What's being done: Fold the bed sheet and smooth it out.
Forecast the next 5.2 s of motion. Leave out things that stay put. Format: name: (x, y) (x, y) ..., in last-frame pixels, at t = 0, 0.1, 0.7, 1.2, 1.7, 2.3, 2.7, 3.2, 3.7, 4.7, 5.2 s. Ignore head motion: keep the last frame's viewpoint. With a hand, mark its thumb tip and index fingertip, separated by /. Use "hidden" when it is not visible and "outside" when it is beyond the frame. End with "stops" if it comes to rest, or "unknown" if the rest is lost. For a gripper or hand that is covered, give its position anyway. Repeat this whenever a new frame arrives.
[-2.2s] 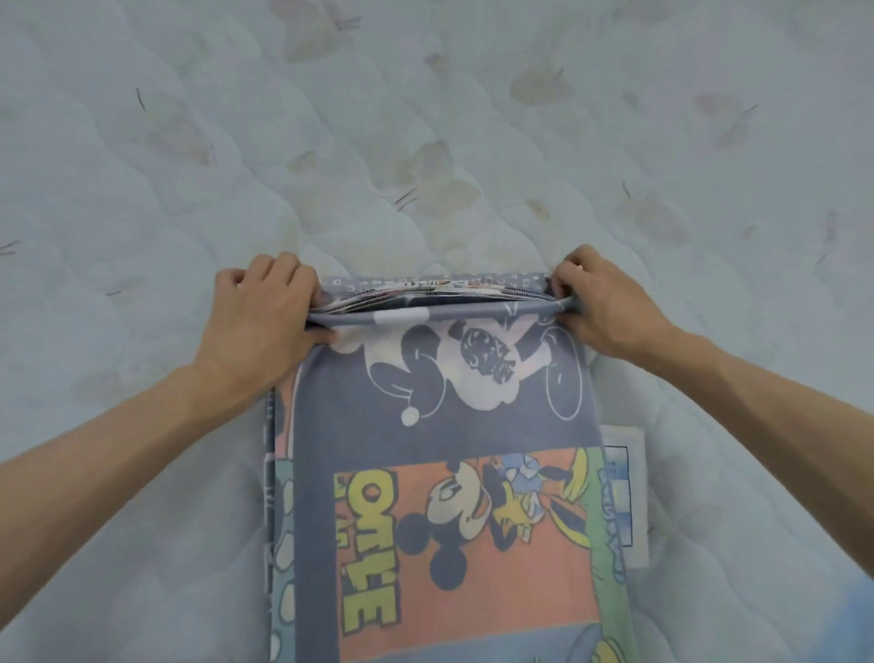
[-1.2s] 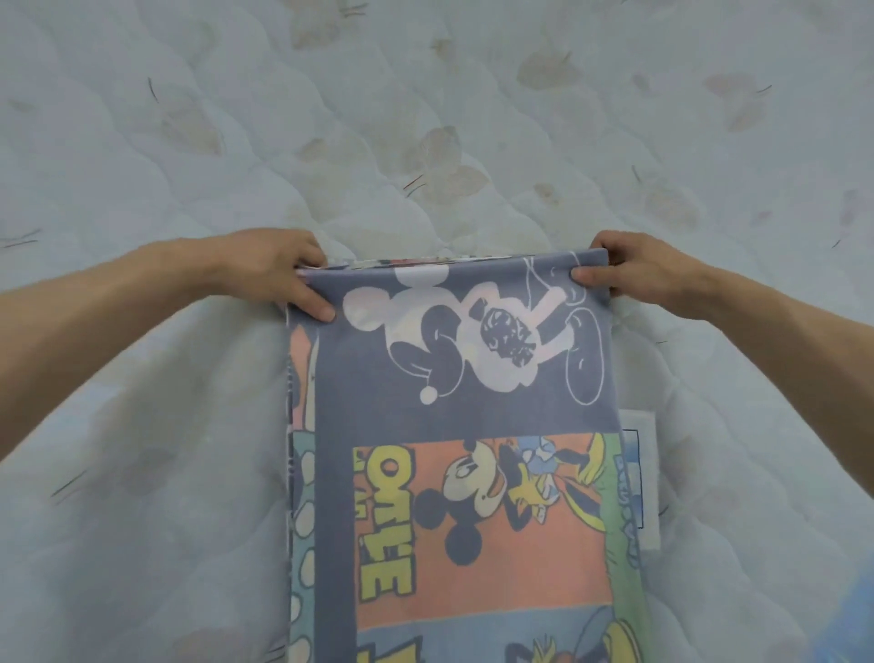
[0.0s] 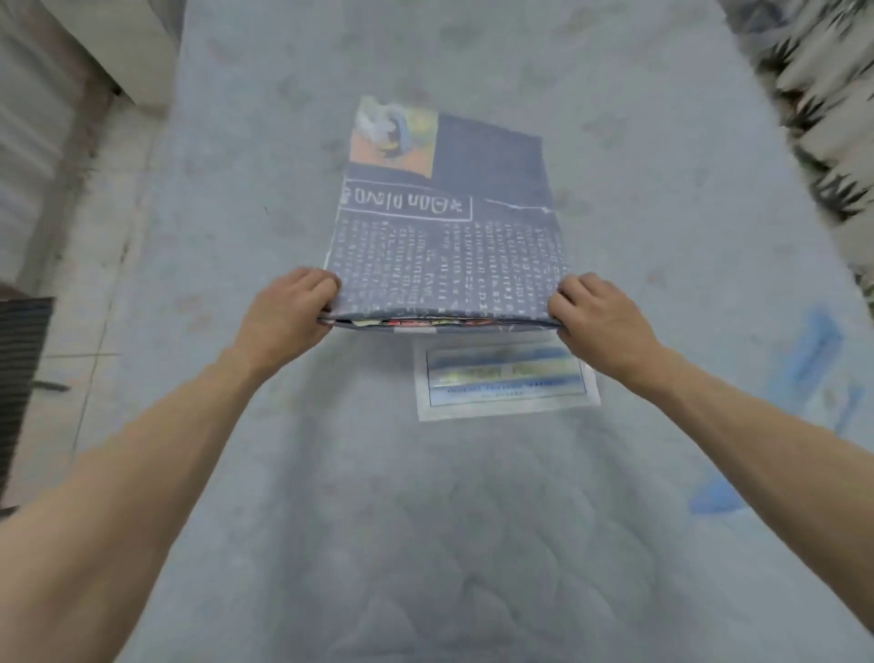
cartoon-print bed sheet: (445, 226) (446, 319) (437, 489) (441, 418) (436, 409) (434, 405) (440, 406) (439, 404) (410, 405) (426, 396) (372, 392)
left hand: (319, 316)/(322, 304) (336, 419)/(342, 408) (325, 621)/(338, 585) (348, 374)/(356, 373) (343, 364)/(343, 372) (410, 379)/(397, 348) (369, 379)/(338, 354) (453, 378)/(433, 352) (423, 406)/(418, 375) (438, 411)/(433, 386) unknown
right hand: (581, 315)/(572, 312) (565, 418)/(554, 411) (571, 620)/(570, 615) (529, 366)/(527, 373) (527, 349)/(532, 357) (441, 382)/(446, 348) (506, 362)/(533, 338) (500, 408)/(507, 385) (440, 406)/(439, 376) (464, 419)/(461, 398) (335, 417)/(365, 369)

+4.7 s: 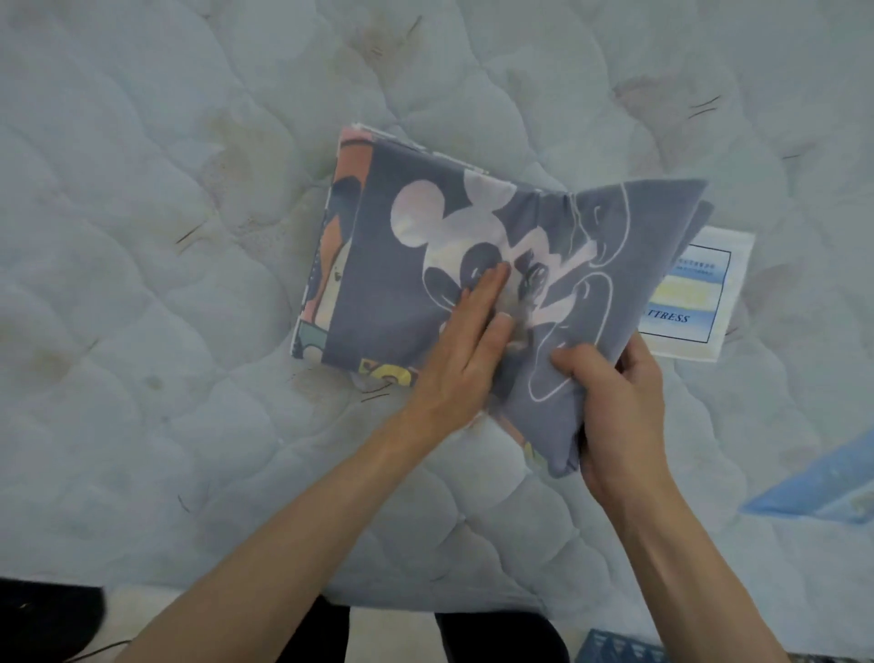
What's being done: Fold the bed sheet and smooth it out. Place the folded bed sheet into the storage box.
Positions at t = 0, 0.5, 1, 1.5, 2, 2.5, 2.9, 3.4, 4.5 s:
cartoon-print bed sheet: (492, 287) (401, 259) (400, 264) (423, 259) (415, 284) outside outside outside hidden
right hand: (558, 359)/(562, 318) (320, 287)/(393, 206) (300, 283)/(337, 249) (348, 329)/(364, 280) (445, 311)/(447, 301) outside outside outside outside

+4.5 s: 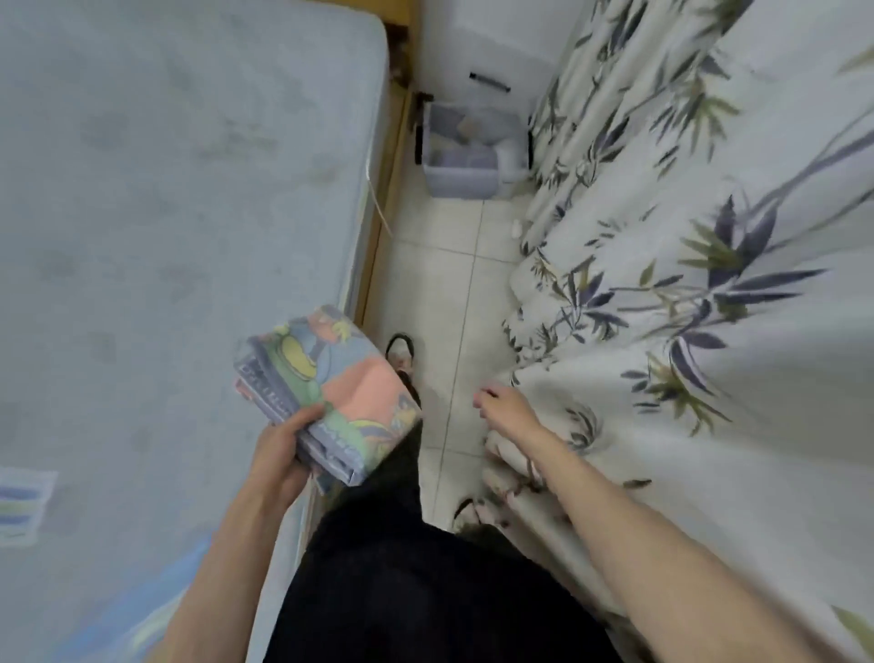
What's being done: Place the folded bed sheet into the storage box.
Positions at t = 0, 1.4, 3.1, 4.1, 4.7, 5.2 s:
cartoon-print bed sheet: (329, 394) (475, 76) (470, 157) stops
clear plastic box lid with black handle: (489, 79) (489, 79) (482, 80) (479, 117) (478, 110) (478, 110)
left hand: (328, 409)/(326, 403) (442, 53)/(449, 76) (443, 85)/(445, 89) (436, 134)/(425, 147) (430, 138)/(416, 145) (480, 150)/(484, 120)
right hand: (476, 401)/(470, 411) (500, 76)/(503, 75) (534, 63)/(544, 75) (491, 139)/(496, 116) (467, 152)/(464, 119) (528, 127)/(538, 128)

